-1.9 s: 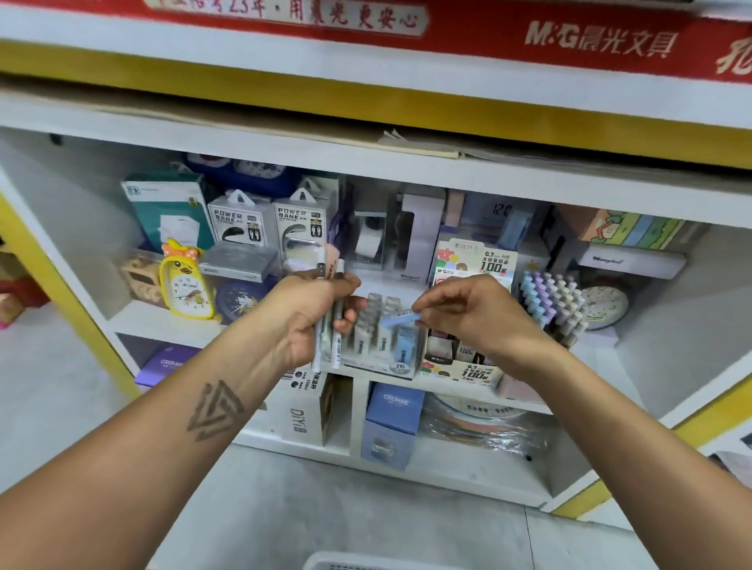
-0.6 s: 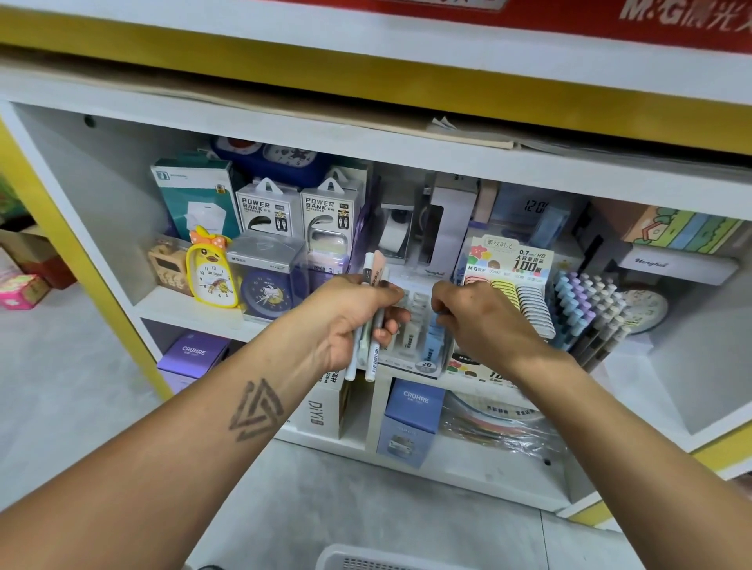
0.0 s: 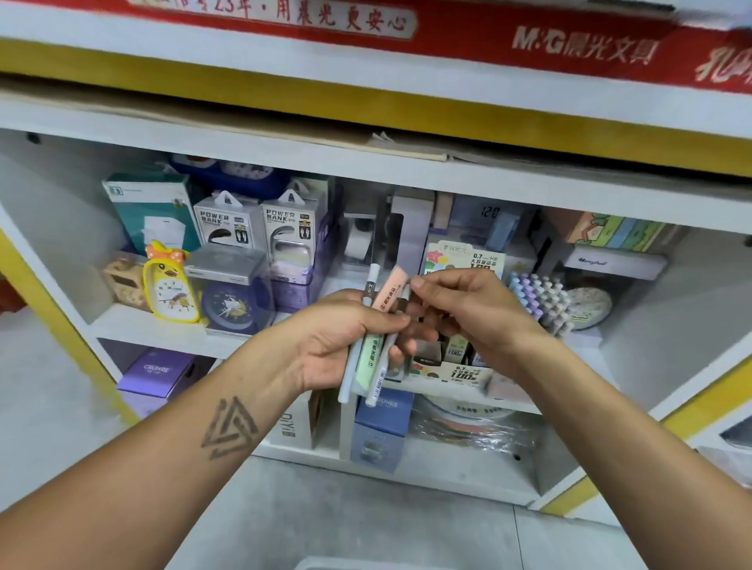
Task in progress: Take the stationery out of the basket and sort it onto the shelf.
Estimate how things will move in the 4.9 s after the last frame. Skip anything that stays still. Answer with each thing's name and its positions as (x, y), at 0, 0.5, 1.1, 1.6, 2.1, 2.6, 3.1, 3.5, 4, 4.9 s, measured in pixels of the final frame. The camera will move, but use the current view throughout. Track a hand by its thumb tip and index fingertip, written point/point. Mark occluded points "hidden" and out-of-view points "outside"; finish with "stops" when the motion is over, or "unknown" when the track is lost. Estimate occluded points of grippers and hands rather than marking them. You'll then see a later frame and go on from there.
pale grey pen: (384, 358) (513, 348) (631, 337) (589, 350) (579, 351) hidden hidden hidden hidden hidden
pink eraser: (389, 291) (452, 311) (514, 328) (512, 333) (516, 346) (526, 329) (464, 335) (408, 326) (382, 334) (375, 342)
green eraser: (368, 363) (441, 383) (483, 393) (485, 397) (482, 394) (466, 376) (385, 345) (321, 322) (309, 326) (348, 318)
blue-grey pen: (357, 338) (425, 375) (468, 394) (471, 397) (470, 387) (455, 371) (389, 313) (310, 337) (297, 336) (328, 304)
left hand: (409, 329)/(421, 321) (491, 352)/(497, 343) (543, 340)/(542, 366) (534, 349)/(528, 365) (532, 354)/(541, 370) (516, 333)/(521, 345) (429, 291)/(428, 306) (347, 287)/(346, 292) (333, 296)/(333, 297) (364, 277)/(372, 263)
right hand: (412, 285)/(405, 290) (548, 294)/(547, 289) (650, 305)/(661, 295) (605, 327)/(606, 327) (594, 314)/(578, 296) (563, 325)/(562, 322) (458, 332)/(462, 302) (423, 303)/(416, 301) (392, 316)/(385, 306) (363, 326)/(363, 335)

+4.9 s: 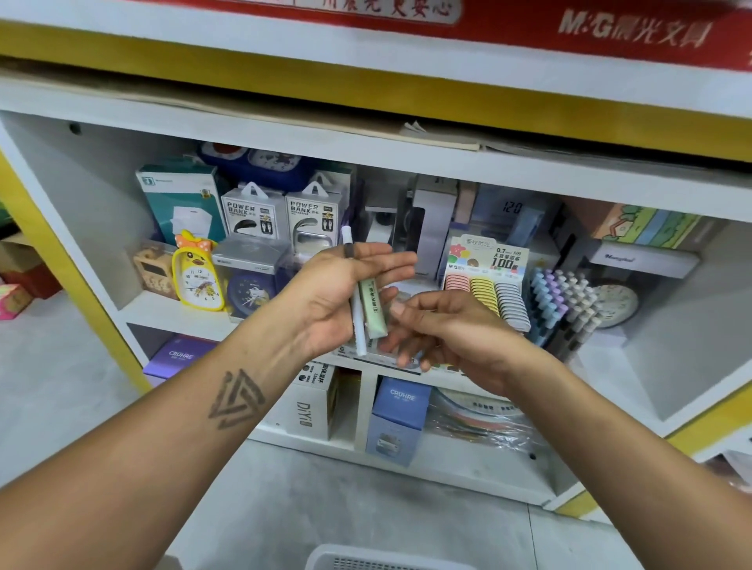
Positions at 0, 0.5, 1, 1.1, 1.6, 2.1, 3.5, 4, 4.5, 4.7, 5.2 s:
green eraser: (374, 308) (419, 291) (389, 315) (374, 314) (378, 286) (366, 288) hidden hidden hidden hidden hidden
blue-grey pen: (355, 294) (354, 311) (301, 322) (296, 321) (298, 315) (302, 308) (618, 347) (606, 352) hidden hidden hidden
left hand: (391, 267)/(399, 254) (391, 278)/(400, 287) (336, 267)/(335, 283) (328, 268)/(330, 284) (318, 274)/(331, 289) (325, 285)/(326, 286) (583, 365)/(595, 304) (579, 364)/(590, 306) (523, 389)/(534, 376) (441, 479)/(445, 469) outside
right hand: (390, 316)/(388, 325) (438, 311)/(440, 301) (408, 312)/(405, 301) (400, 323)/(397, 308) (403, 280)/(399, 262) (374, 278)/(369, 274) (646, 317)/(657, 313) (625, 333)/(618, 331) (575, 383)/(554, 373) (500, 496)/(482, 501) outside

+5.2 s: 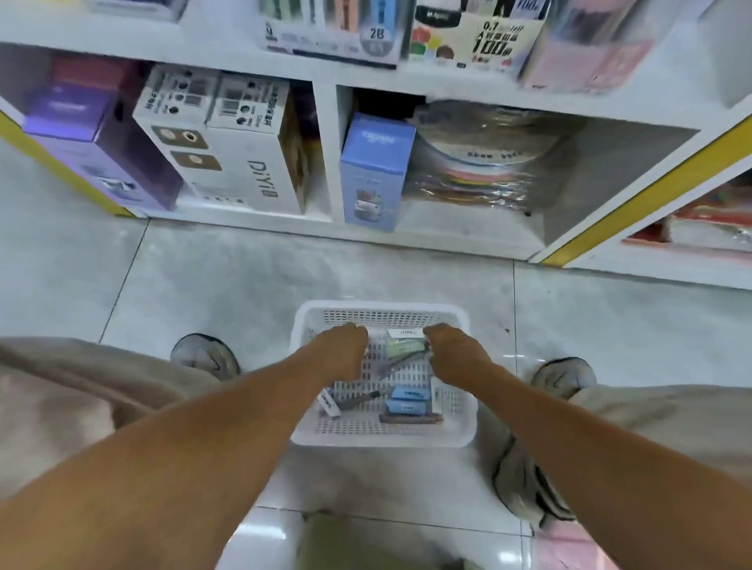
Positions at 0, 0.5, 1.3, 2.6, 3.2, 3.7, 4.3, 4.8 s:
white eraser: hidden hidden hidden (520, 268) hidden hidden outside outside
blue eraser: hidden hidden hidden (446, 259) outside outside outside outside
blue eraser: hidden hidden hidden (436, 244) outside outside outside outside
blue-grey pen: hidden hidden hidden (370, 253) (402, 6) outside outside outside
pale pink pen: hidden hidden hidden (427, 225) outside outside outside outside
left hand: (354, 367)/(357, 349) (393, 368)/(404, 337) (389, 404)/(392, 379) (421, 267)/(411, 265) outside outside outside outside
right hand: (436, 355)/(426, 333) (421, 359)/(414, 340) (429, 375)/(425, 390) (484, 242)/(489, 228) outside outside outside outside

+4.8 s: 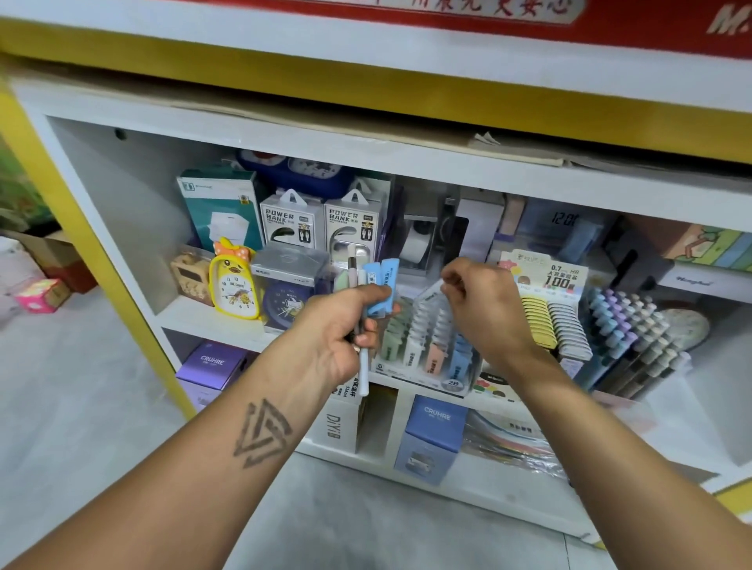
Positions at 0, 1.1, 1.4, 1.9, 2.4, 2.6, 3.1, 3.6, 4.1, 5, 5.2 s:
blue eraser: (388, 283) (390, 286) (390, 287) (398, 287) (465, 263) (484, 313) (468, 326) (463, 331) hidden hidden hidden
blue eraser: (372, 282) (376, 284) (376, 284) (383, 285) (407, 288) (413, 290) (416, 292) (423, 300) (436, 290) (481, 303) (471, 314)
blue-grey pen: (363, 335) (365, 342) (365, 342) (370, 344) (396, 343) (399, 343) (398, 346) (393, 353) (407, 347) (412, 352) (414, 355)
pale pink pen: (353, 280) (355, 282) (355, 282) (362, 284) (387, 282) (392, 283) (396, 286) (395, 290) (403, 286) (406, 300) (407, 314)
left hand: (389, 298)/(389, 298) (391, 299)/(390, 303) (391, 300)/(390, 303) (399, 300)/(398, 303) (424, 304)/(422, 304) (429, 306)/(426, 307) (427, 311)/(423, 307) (429, 320)/(424, 316) (442, 308)/(434, 305) (442, 317)/(438, 317) (442, 313)/(444, 320)
right hand: (447, 283)/(444, 275) (435, 290)/(426, 291) (434, 290)/(426, 293) (428, 292)/(417, 289) (472, 275)/(464, 274) (491, 295)/(490, 289) (475, 311)/(470, 312) (482, 325)/(472, 333) (441, 320)/(440, 296) (502, 296)/(491, 284) (495, 304)/(480, 298)

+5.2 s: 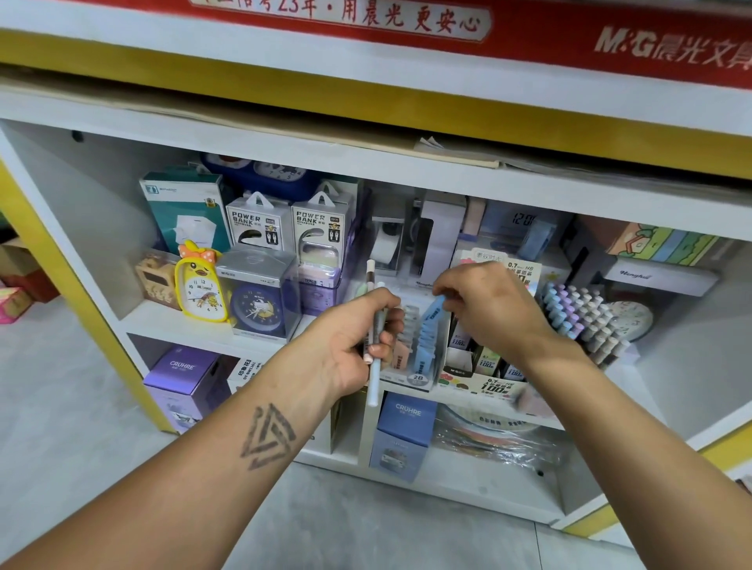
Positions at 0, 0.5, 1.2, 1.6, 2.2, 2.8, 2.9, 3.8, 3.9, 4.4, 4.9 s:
blue-grey pen: (376, 350) (376, 354) (438, 362) (626, 361) (641, 379) (631, 382) (627, 384) hidden hidden hidden hidden
pale pink pen: (369, 310) (370, 312) (421, 321) (509, 350) (545, 375) (569, 377) (569, 377) (520, 366) (525, 364) (557, 356) (660, 357)
green eraser: hidden hidden (435, 321) (517, 348) (560, 370) (584, 378) (585, 378) (589, 359) (572, 364) (569, 392) (533, 357)
white eraser: hidden hidden hidden hidden hidden hidden hidden (535, 352) (539, 356) (558, 374) (517, 346)
green eraser: hidden hidden (416, 301) (500, 325) (536, 344) (553, 351) (553, 351) (515, 333) (518, 331) (538, 354) (501, 329)
left hand: (403, 308)/(404, 315) (400, 304)/(401, 315) (463, 324)/(472, 324) (546, 348)/(551, 355) (577, 376)/(576, 376) (602, 389)/(595, 386) (602, 390)/(594, 383) (563, 368)/(566, 366) (564, 368)/(574, 369) (577, 397)/(579, 393) (540, 360)/(545, 356)
right hand: (455, 300)/(440, 294) (459, 317)/(440, 322) (463, 301)/(459, 303) (672, 311)/(683, 301) (657, 350)/(671, 346) (642, 366)/(653, 364) (638, 368)/(648, 367) (613, 339)/(612, 332) (596, 345)/(596, 337) (602, 305)/(593, 302) (681, 323)/(701, 316)

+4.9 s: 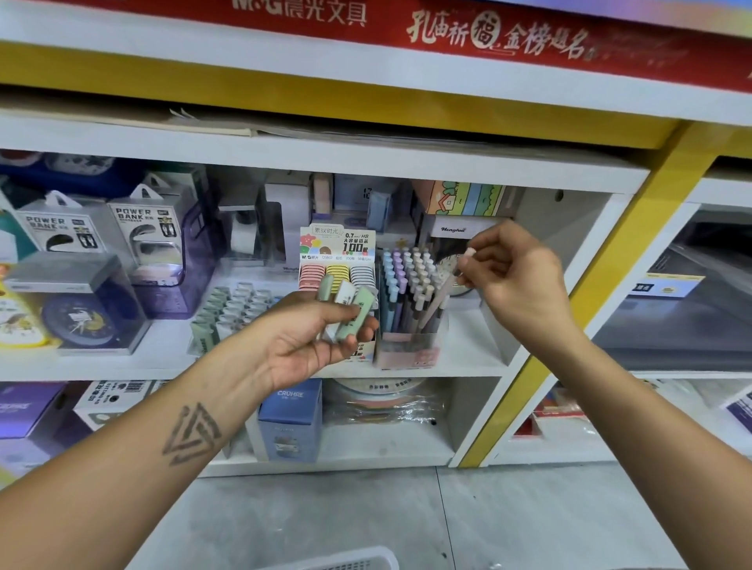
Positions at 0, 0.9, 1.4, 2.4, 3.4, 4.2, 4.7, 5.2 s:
pale pink pen: (444, 291) (415, 312) hidden hidden hidden hidden hidden hidden
green eraser: (356, 314) (369, 315) (294, 276) (222, 284) hidden hidden hidden hidden
white eraser: (341, 307) (347, 310) (215, 303) (160, 282) (221, 286) (230, 299) (246, 277) (266, 274)
green eraser: (324, 293) (332, 295) (189, 268) (119, 268) (160, 269) (160, 261) (138, 265) (141, 285)
left hand: (359, 315)/(370, 311) (368, 323)/(379, 312) (234, 289)/(243, 282) (161, 290)/(161, 272) (210, 290)/(222, 290) (207, 284)/(206, 271) (193, 279)/(183, 279) (147, 272)/(153, 276)
right hand: (463, 261)/(472, 252) (398, 276)/(396, 280) (313, 260)/(307, 249) (230, 271)/(224, 269) (238, 263)/(235, 258) (215, 300)/(210, 266) (258, 258)/(253, 255) (279, 262)/(259, 257)

